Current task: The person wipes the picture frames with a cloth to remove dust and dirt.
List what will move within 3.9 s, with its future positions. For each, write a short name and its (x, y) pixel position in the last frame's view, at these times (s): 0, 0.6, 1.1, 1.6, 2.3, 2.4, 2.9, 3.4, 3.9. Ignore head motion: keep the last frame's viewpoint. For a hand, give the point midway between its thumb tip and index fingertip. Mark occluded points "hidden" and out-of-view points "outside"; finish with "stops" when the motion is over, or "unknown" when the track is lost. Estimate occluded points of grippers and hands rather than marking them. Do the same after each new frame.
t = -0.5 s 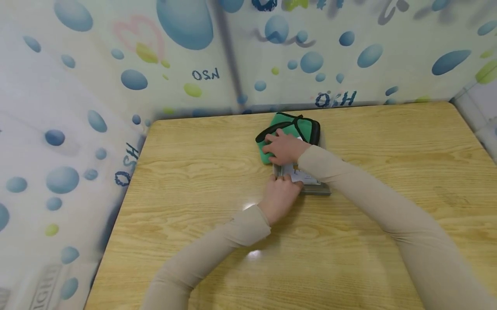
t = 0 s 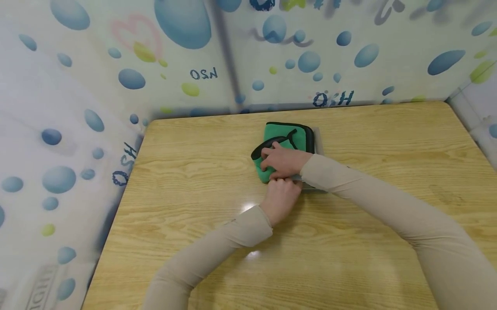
green cloth with black trim: (283, 148) (289, 130) (286, 138) (280, 149) (283, 127) (284, 129) (281, 148) (297, 128) hidden
right hand: (262, 176) (266, 149) (264, 161) (260, 176) (264, 145) (264, 148) (262, 171) (292, 118) unknown

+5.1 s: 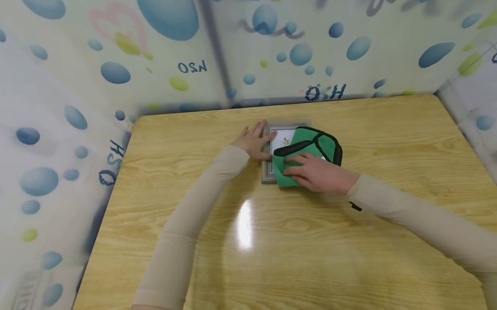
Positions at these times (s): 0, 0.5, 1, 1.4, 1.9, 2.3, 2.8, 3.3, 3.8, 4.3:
green cloth with black trim: (308, 156) (300, 159) (303, 159) (315, 157) (300, 158) (297, 161) (318, 158) (327, 152) (375, 124) hidden
right hand: (283, 177) (267, 181) (273, 181) (296, 178) (271, 179) (266, 179) (295, 180) (317, 171) (370, 117) unknown

